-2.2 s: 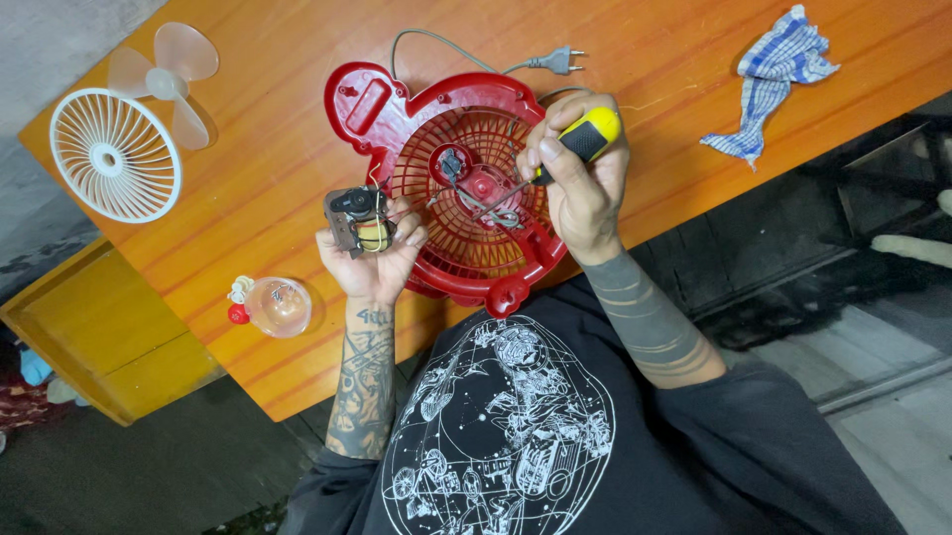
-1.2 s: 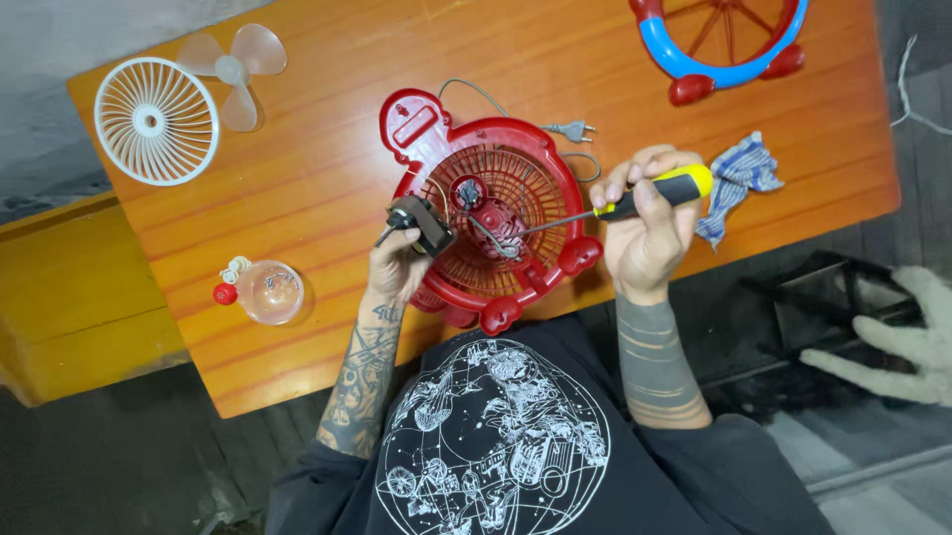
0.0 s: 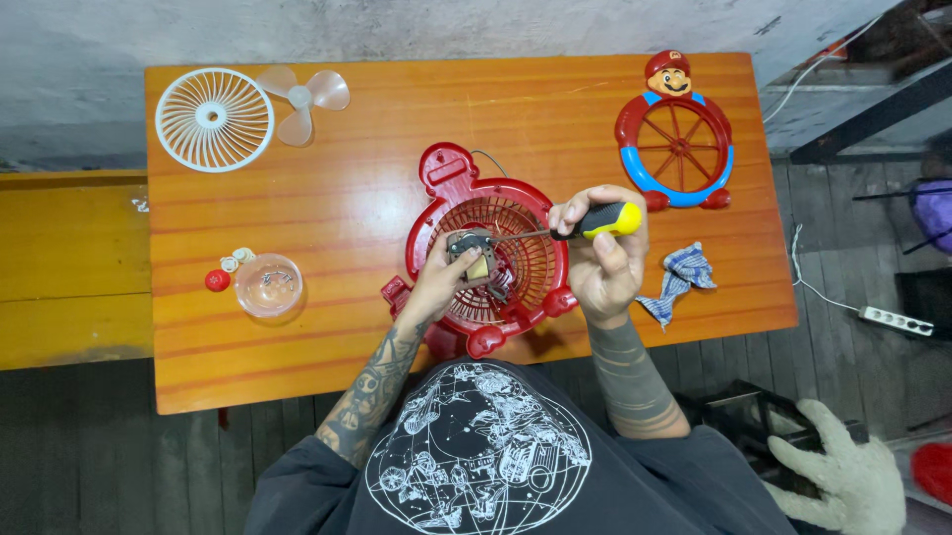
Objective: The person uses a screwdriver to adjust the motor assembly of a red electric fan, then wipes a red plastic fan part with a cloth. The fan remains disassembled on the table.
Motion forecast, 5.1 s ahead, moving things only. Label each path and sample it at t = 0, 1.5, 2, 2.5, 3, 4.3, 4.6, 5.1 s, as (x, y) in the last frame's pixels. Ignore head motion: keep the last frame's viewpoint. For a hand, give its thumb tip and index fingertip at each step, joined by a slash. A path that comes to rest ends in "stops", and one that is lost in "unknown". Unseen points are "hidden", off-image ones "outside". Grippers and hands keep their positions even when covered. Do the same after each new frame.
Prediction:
yellow and black screwdriver: (568, 230) (557, 226) (538, 235) (518, 228) (549, 238) (568, 261) (565, 259) (562, 267)
metal fan motor: (472, 254) (469, 257) (469, 255) (460, 255) (456, 248) stops
left hand: (474, 250)/(472, 236) (472, 251)/(470, 238) (473, 251)/(469, 240) (465, 250)/(458, 239) (468, 252)/(454, 234) stops
right hand: (603, 238)/(601, 196) (613, 240)/(594, 193) (563, 249)/(578, 217) (554, 248)/(543, 204) (573, 246)/(587, 234) (589, 278)/(602, 239) (586, 282)/(590, 248) (581, 297)/(593, 252)

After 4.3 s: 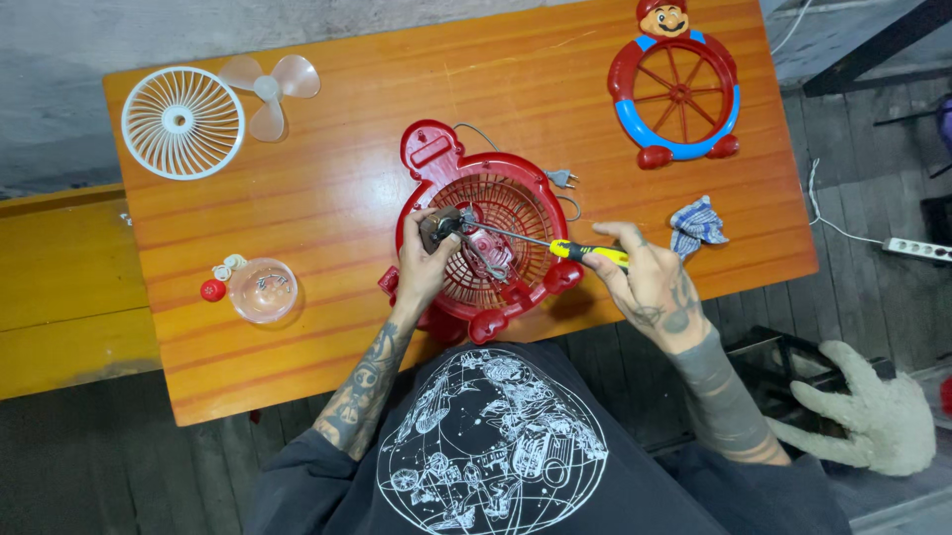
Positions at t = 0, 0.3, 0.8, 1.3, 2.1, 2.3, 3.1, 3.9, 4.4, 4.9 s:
yellow and black screwdriver: (561, 248) (559, 248) (556, 255) (557, 251) (547, 262) (551, 264) (651, 236) (589, 199) (593, 184) (593, 184)
metal fan motor: (440, 229) (442, 230) (443, 230) (444, 234) (436, 234) (438, 233) (436, 232) (441, 232) (445, 232) (465, 230)
left hand: (454, 238)/(436, 215) (455, 238)/(437, 214) (457, 239)/(439, 213) (456, 243)/(440, 218) (450, 238)/(432, 217) (452, 240)/(435, 219) (438, 227)/(445, 212) (446, 225)/(442, 211) (450, 233)/(441, 219) (482, 234)/(461, 218)
right hand: (587, 261)/(597, 218) (583, 267)/(585, 230) (580, 282)/(589, 233) (588, 275)/(600, 226) (579, 293)/(573, 264) (584, 287)/(580, 265) (676, 280)/(681, 244) (591, 209)/(606, 184) (467, 246)/(451, 191) (478, 258)/(467, 188)

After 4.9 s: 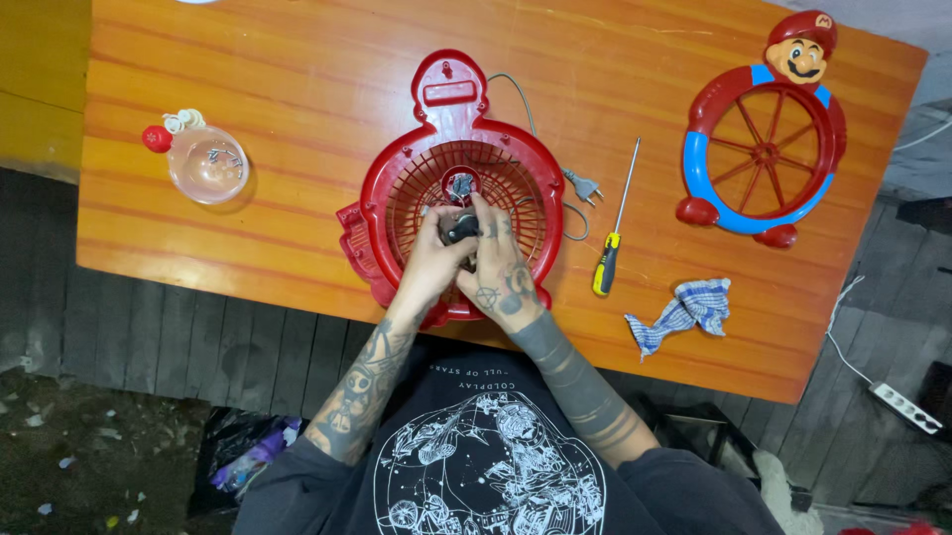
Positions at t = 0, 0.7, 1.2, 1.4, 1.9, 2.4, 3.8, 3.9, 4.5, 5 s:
metal fan motor: (460, 230) (486, 227) (476, 234) (475, 229) (468, 220) (471, 218) (442, 220) (447, 225) (446, 237) (442, 235)
red fan housing with grille: (461, 208) (461, 208) (461, 208) (461, 208) (461, 208) (461, 208) (466, 205) (475, 210) (477, 216) (478, 217)
left hand: (477, 240)/(464, 211) (427, 200)/(449, 181) (454, 196)/(460, 193) (467, 200)/(472, 198) (472, 196)/(475, 196) (483, 190)/(488, 192) (389, 213)/(352, 155) (394, 216)/(370, 161) (394, 220)/(367, 159) (391, 214)/(357, 154)
right hand: (458, 269)/(480, 195) (461, 251)/(500, 195) (451, 252)/(501, 212) (455, 249)/(500, 205) (446, 240)/(489, 194) (448, 238)/(490, 193) (457, 257)/(452, 187) (462, 256)/(453, 195) (463, 269)/(455, 211) (451, 273)/(451, 201)

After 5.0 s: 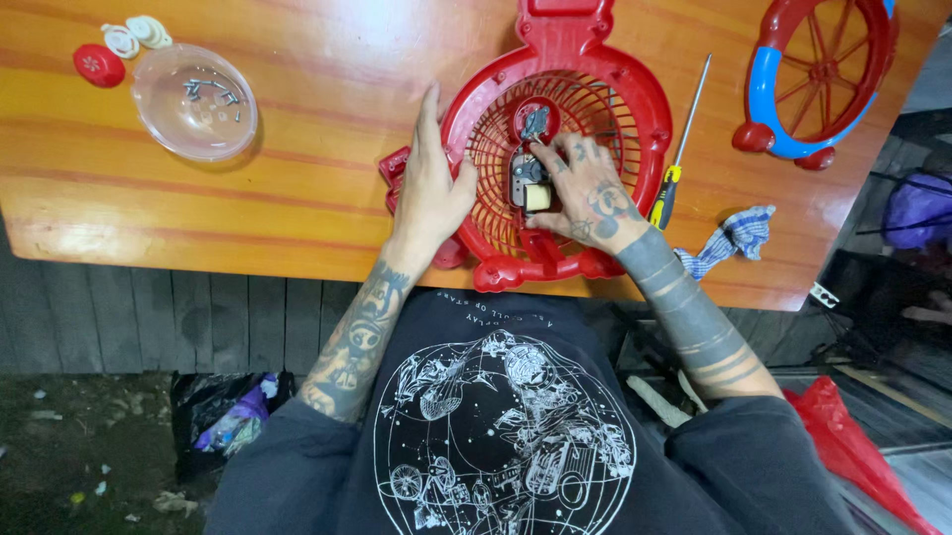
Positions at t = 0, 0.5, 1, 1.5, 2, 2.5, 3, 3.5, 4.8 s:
metal fan motor: (531, 181) (527, 180) (525, 172) (532, 176) (525, 171) (524, 172) (523, 171) (526, 173) (513, 128)
red fan housing with grille: (553, 156) (521, 144) (521, 144) (521, 144) (528, 139) (531, 144) (532, 149) (532, 149) (535, 130)
left hand: (466, 158)/(431, 81) (487, 186)/(493, 133) (507, 208)/(520, 126) (519, 206)/(526, 124) (498, 191)/(508, 133) (506, 195)/(514, 139) (505, 196)/(511, 139) (498, 199)/(512, 137) (454, 135)/(404, 51)
right hand: (533, 224)/(536, 139) (672, 185)/(707, 141) (627, 198)/(643, 152) (610, 181)/(614, 140) (533, 206)/(543, 139) (533, 203)/(543, 139) (536, 207)/(540, 142) (543, 216)/(555, 139) (596, 187)/(629, 154)

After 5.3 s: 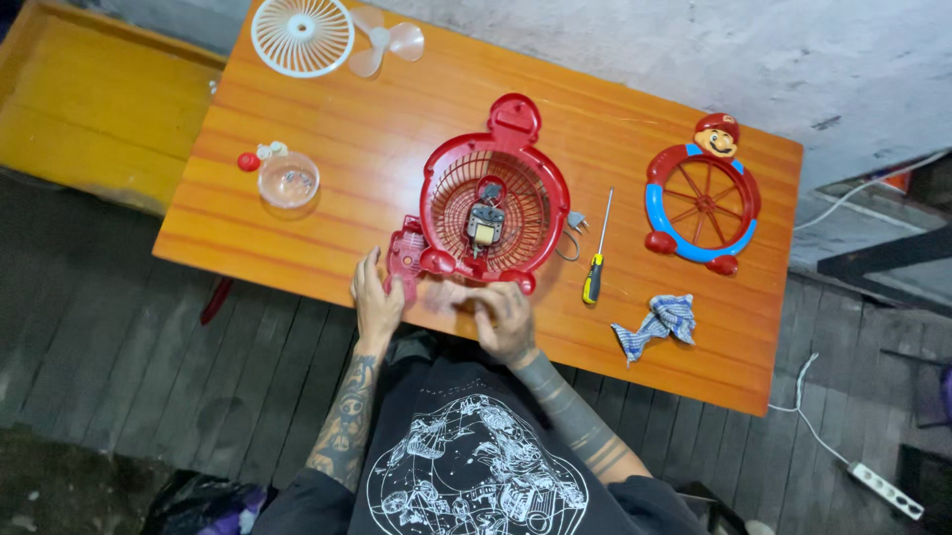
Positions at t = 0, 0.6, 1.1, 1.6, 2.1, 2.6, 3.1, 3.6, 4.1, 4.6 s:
red plastic motor cover: (405, 260) (394, 256) (387, 296) (503, 355) (617, 319) (639, 301) (607, 238) (547, 181) (539, 174) (567, 244)
blue and white checked cloth: (660, 322) (660, 322) (660, 322) (660, 322) (686, 333) (725, 294) (661, 226) (586, 192) (605, 230) (621, 178)
left hand: (396, 277)/(374, 249) (391, 305)/(382, 274) (375, 328)/(389, 269) (505, 380)/(542, 330) (643, 296)/(653, 302) (668, 277)/(684, 282) (630, 225)/(650, 209) (550, 178)/(586, 162) (521, 142)/(575, 147) (579, 197)/(606, 211)
right hand: (479, 305)/(477, 289) (392, 284)/(407, 264) (397, 304)/(395, 288) (552, 338)/(544, 328) (694, 333)/(730, 319) (756, 311)/(769, 287) (697, 244)/(701, 209) (613, 211)/(604, 162) (624, 241)/(630, 212) (635, 191)/(626, 150)

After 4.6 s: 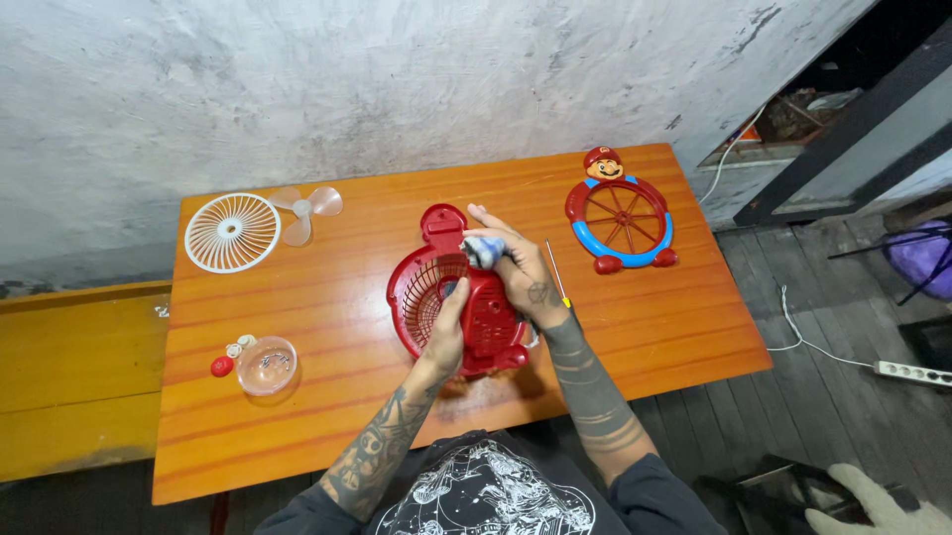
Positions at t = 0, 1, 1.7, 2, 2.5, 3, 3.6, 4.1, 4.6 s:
red plastic motor cover: (488, 318) (467, 332) (486, 332) (494, 281) (490, 276) (478, 268) (486, 317) (493, 328) (514, 330)
blue and white checked cloth: (483, 251) (497, 303) (520, 272) (554, 280) (536, 279) (499, 298) (487, 273) (503, 279) (514, 287)
left hand: (461, 280)/(492, 280) (451, 287)/(484, 294) (486, 303)/(502, 314) (434, 297)/(480, 278) (485, 286)/(502, 272) (466, 264)/(475, 241) (466, 273)/(482, 255) (495, 298)/(508, 276) (533, 304)/(539, 300)
right hand: (489, 260)/(461, 234) (508, 292)/(479, 282) (518, 275)/(498, 251) (560, 276)/(555, 240) (537, 283)/(548, 239) (510, 301)/(518, 257) (502, 277)/(504, 235) (511, 283)/(504, 243) (533, 280)/(514, 269)

